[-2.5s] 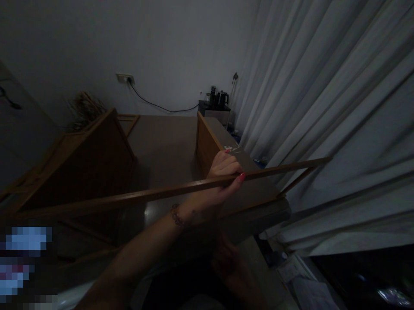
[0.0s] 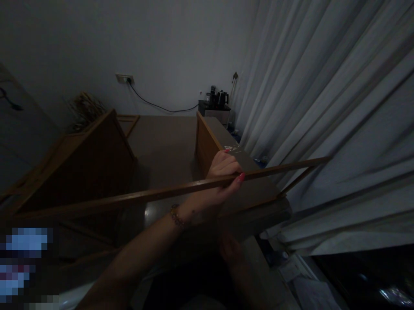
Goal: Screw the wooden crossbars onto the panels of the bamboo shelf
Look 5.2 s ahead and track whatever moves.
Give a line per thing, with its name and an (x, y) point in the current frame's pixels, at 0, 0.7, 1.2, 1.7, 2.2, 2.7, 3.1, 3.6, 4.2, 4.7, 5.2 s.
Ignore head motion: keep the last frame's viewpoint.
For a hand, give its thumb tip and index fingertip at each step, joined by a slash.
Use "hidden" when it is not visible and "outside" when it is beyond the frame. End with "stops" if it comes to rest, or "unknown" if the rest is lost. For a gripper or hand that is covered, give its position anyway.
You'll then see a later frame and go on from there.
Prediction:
right hand: (223, 232)/(219, 244) (222, 232)/(215, 244) (220, 234)/(218, 240) (222, 234)/(222, 242) (220, 231)/(222, 247) (220, 231)/(221, 247) (221, 234)/(219, 235) (219, 241)/(212, 232) (222, 240)/(215, 240) (221, 240)/(219, 238) (222, 238)/(221, 238)

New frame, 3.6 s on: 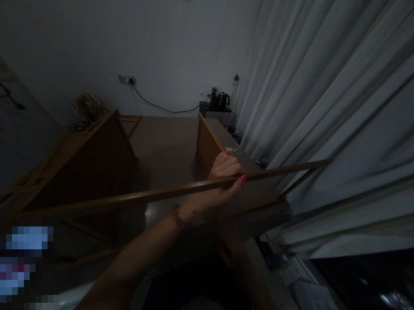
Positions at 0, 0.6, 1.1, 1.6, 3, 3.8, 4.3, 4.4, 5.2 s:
right hand: (219, 243)/(213, 233) (222, 242)/(216, 241) (221, 241)/(219, 239) (222, 240)/(221, 239) (230, 236)/(222, 229) (228, 236)/(226, 237) (225, 237)/(222, 239) (224, 239)/(222, 239) (225, 239)/(226, 241)

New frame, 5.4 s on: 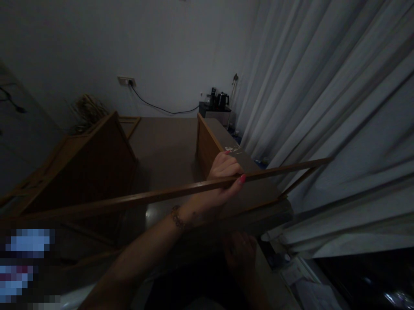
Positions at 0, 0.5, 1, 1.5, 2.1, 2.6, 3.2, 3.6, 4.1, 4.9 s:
right hand: (226, 238)/(225, 243) (222, 237)/(221, 247) (223, 238)/(223, 237) (222, 241)/(219, 237) (219, 239)/(217, 239) (229, 234)/(227, 223) (226, 240)/(227, 240) (224, 240)/(225, 241) (223, 236)/(223, 238) (222, 240)/(217, 236)

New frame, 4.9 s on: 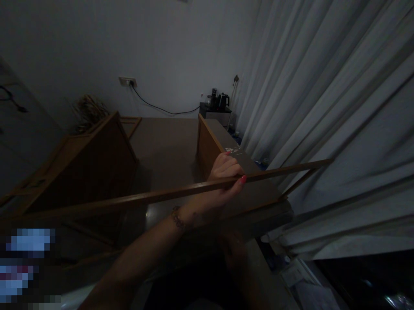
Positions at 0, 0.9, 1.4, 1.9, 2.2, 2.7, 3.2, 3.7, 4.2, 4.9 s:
right hand: (222, 241)/(217, 236) (224, 240)/(217, 235) (221, 240)/(218, 236) (221, 242)/(217, 236) (221, 241)/(223, 234) (223, 240)/(220, 235) (223, 238)/(221, 234) (225, 238)/(221, 237) (229, 237)/(223, 243) (229, 237)/(223, 244)

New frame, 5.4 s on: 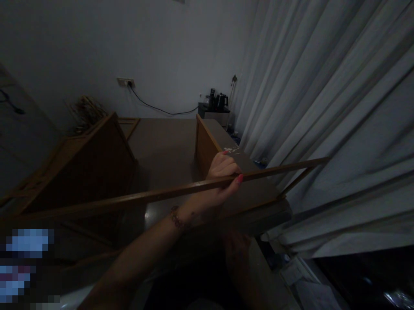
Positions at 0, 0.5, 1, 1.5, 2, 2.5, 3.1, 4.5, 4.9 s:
right hand: (230, 237)/(221, 239) (231, 239)/(222, 238) (228, 237)/(225, 235) (225, 240)/(218, 232) (226, 238)/(221, 231) (224, 238)/(222, 243) (223, 238)/(223, 243) (222, 237)/(218, 231) (221, 239)/(217, 234)

